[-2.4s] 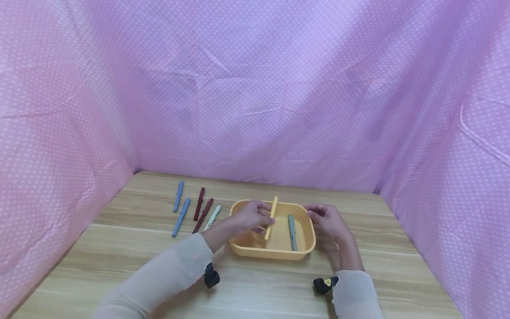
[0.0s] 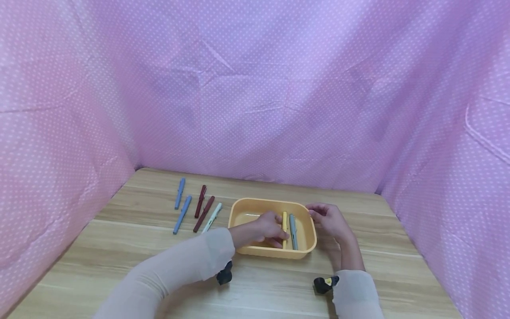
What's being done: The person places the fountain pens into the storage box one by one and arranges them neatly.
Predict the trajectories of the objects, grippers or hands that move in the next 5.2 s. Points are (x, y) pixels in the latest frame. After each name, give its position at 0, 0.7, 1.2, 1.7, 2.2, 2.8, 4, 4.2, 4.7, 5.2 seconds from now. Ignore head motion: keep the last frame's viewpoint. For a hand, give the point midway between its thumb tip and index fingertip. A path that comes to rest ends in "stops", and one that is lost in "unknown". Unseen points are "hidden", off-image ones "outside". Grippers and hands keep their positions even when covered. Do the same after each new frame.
left hand: (287, 236) (287, 235) (287, 235) (287, 235) (287, 234) (285, 230) (270, 209) (268, 204) (260, 195) (244, 189)

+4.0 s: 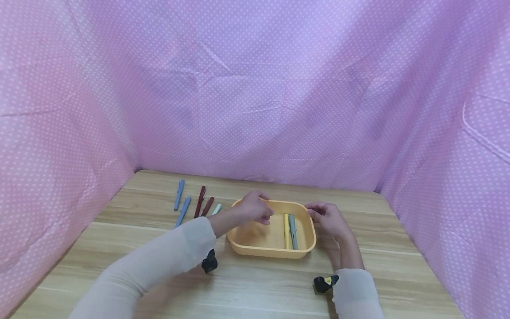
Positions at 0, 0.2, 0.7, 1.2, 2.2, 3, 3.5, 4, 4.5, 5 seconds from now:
left hand: (269, 208) (267, 203) (258, 195) (242, 188) (202, 185) (178, 184) (172, 186) (173, 191) stops

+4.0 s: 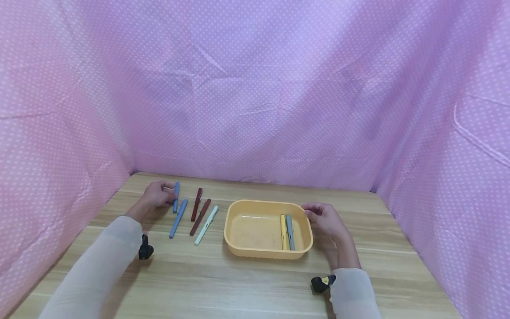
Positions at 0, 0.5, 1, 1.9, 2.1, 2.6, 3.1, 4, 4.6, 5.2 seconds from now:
blue fountain pen: (176, 198) (176, 197) (175, 197) (173, 191) (173, 189) (174, 187) (178, 187) (189, 186) (197, 186) (207, 187)
left hand: (170, 193) (173, 195) (172, 196) (168, 190) (167, 188) (168, 186) (174, 186) (185, 185) (192, 183) (203, 185)

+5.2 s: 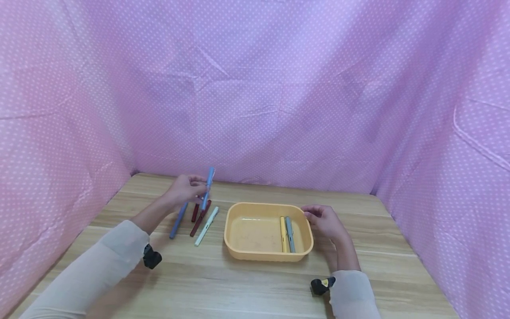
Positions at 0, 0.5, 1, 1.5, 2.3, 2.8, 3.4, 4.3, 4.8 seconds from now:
blue fountain pen: (208, 188) (216, 191) (223, 192) (230, 196) (243, 202) (251, 209) (259, 218) (267, 228) (270, 231)
left hand: (204, 186) (213, 188) (220, 190) (227, 194) (241, 201) (250, 208) (259, 217) (267, 228) (271, 234)

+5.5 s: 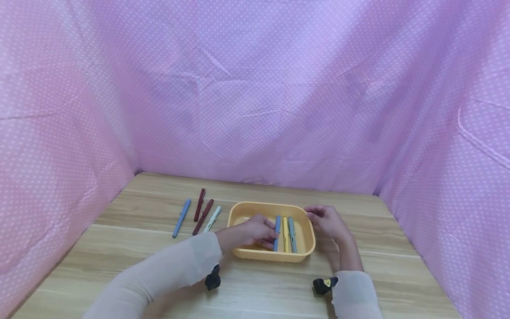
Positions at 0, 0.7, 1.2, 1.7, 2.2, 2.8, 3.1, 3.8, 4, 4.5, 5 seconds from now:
left hand: (278, 238) (278, 239) (277, 239) (278, 238) (279, 239) (274, 230) (270, 221) (251, 200) (243, 197) (226, 192) (211, 193)

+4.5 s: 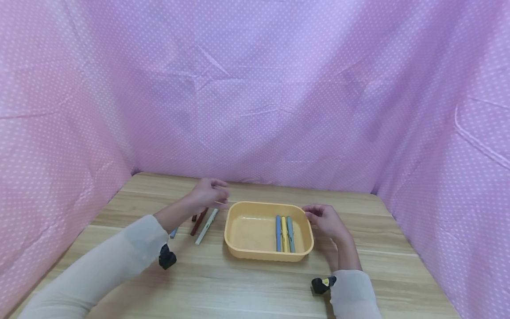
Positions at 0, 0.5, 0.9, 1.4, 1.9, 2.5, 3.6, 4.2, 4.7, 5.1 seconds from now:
blue fountain pen: (174, 233) (174, 233) (174, 233) (174, 233) (174, 233) (173, 218) (171, 215) (171, 205) (180, 205) (191, 207)
left hand: (224, 192) (209, 192) (200, 195) (189, 201) (178, 205) (176, 212) (174, 208) (175, 197) (183, 194) (192, 193)

